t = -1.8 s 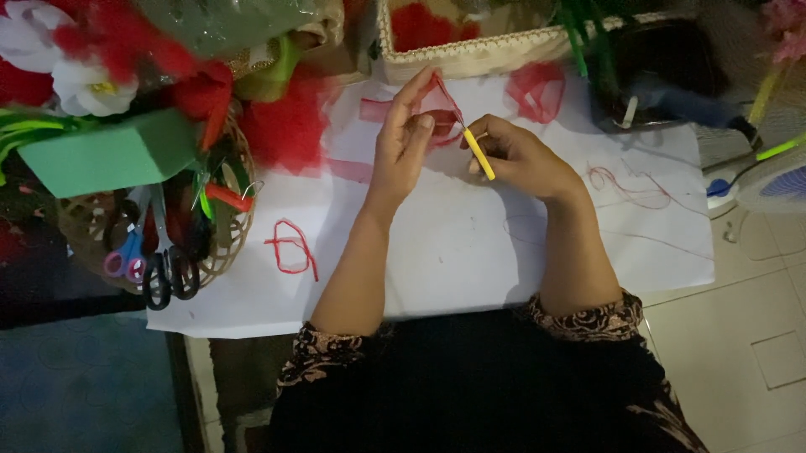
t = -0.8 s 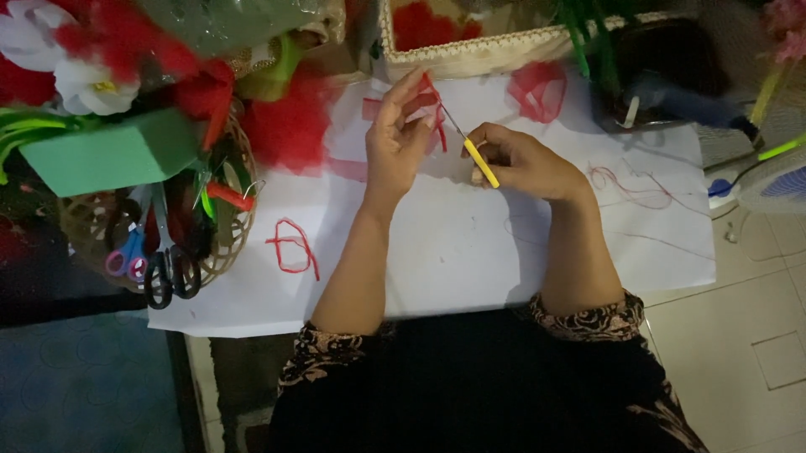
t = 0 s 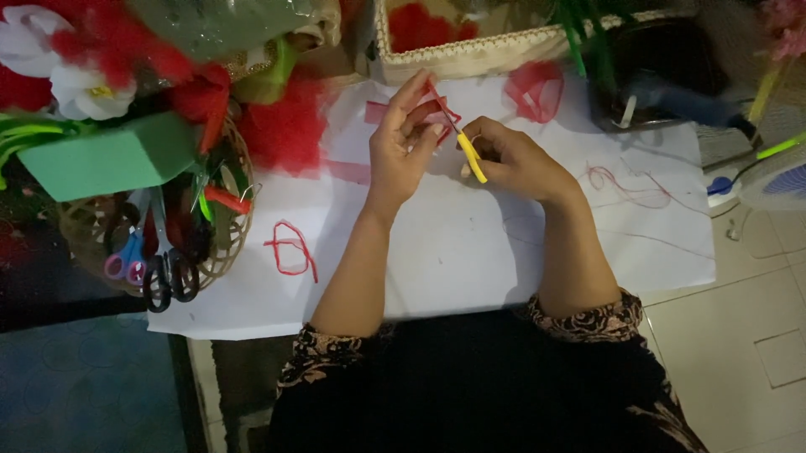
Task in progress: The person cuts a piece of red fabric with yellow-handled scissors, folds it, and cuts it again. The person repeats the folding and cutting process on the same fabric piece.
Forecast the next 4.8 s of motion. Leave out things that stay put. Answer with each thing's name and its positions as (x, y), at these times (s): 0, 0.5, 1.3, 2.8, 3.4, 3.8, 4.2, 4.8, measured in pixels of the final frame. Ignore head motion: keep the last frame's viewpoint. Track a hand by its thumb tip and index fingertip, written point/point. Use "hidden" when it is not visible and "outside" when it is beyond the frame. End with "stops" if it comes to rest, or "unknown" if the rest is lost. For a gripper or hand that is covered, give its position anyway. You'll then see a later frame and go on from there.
sheer red fabric ribbon: (432, 99) (429, 113) (432, 107) (432, 114) (439, 116) (439, 117) (440, 117) (432, 114)
left hand: (436, 130)/(422, 73) (422, 115)/(404, 70) (432, 120)/(405, 67) (428, 122)/(411, 72) (436, 127)/(422, 77) (434, 127)/(421, 75) (438, 129)/(423, 75) (426, 118)/(410, 75)

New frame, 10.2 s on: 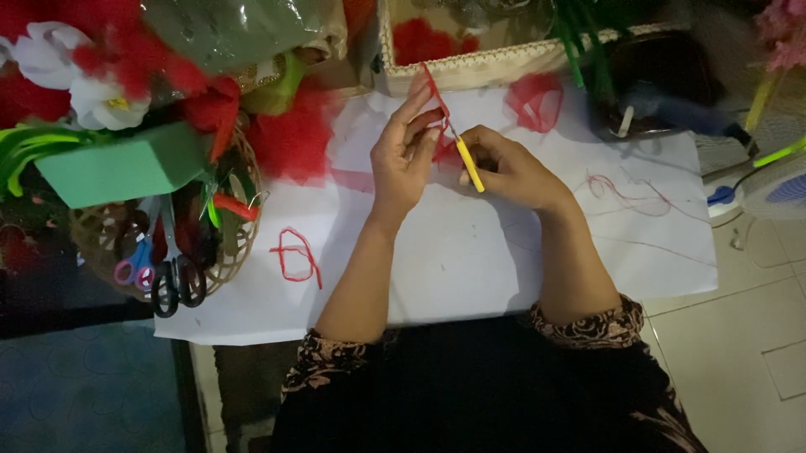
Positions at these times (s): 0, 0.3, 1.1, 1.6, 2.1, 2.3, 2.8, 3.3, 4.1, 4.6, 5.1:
sheer red fabric ribbon: (438, 113) (436, 113) (437, 115) (436, 115) (436, 117) (436, 115) (445, 116) (445, 116) (441, 124) (442, 125) (447, 130)
left hand: (435, 133)/(425, 91) (431, 132)/(419, 91) (432, 130)/(418, 88) (432, 133)/(417, 88) (430, 128)/(424, 92) (431, 128)/(425, 90) (438, 134)/(438, 96) (440, 139)/(437, 96) (429, 130)/(430, 95) (429, 129)/(429, 92) (439, 133)/(439, 100)

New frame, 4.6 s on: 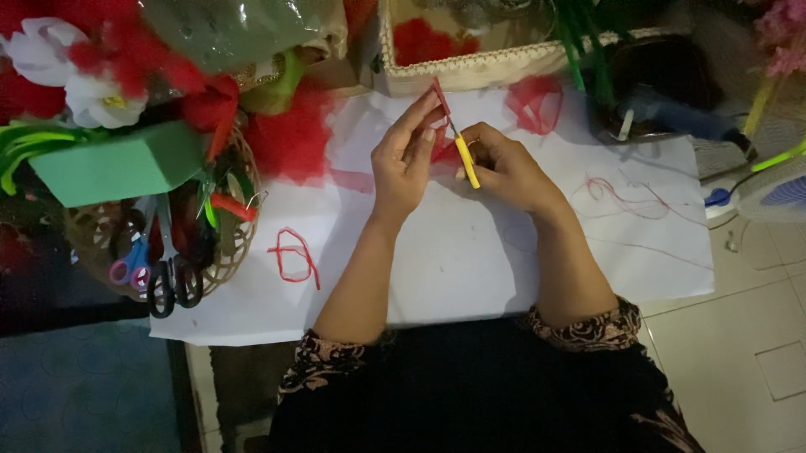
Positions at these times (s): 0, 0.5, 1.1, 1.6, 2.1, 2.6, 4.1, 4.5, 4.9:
yellow-handled scissors: (462, 148) (464, 147) (480, 128) (479, 121) (456, 140) (481, 109) (455, 134) (468, 125) (486, 111)
sheer red fabric ribbon: (442, 126) (448, 131) (442, 144) (413, 152) (433, 153) (443, 160) stops
thin red looped fabric trimming: (293, 257) (293, 257) (293, 257) (293, 257) (293, 257) (293, 257) (278, 256) (269, 257) (257, 254)
left hand: (429, 129)/(429, 93) (439, 134)/(440, 101) (427, 128)/(423, 90) (363, 111)/(346, 77) (435, 157)/(422, 126) (379, 180)/(387, 171) (263, 264)/(253, 248) (312, 280)/(296, 256) (321, 248)/(290, 222)
right hand: (456, 172)/(458, 147) (456, 175)/(459, 148) (472, 150)/(472, 126) (486, 143)/(486, 113) (473, 151)/(465, 118) (490, 133)/(496, 102) (470, 150)/(469, 123) (478, 141)/(481, 112) (488, 131)/(498, 102)

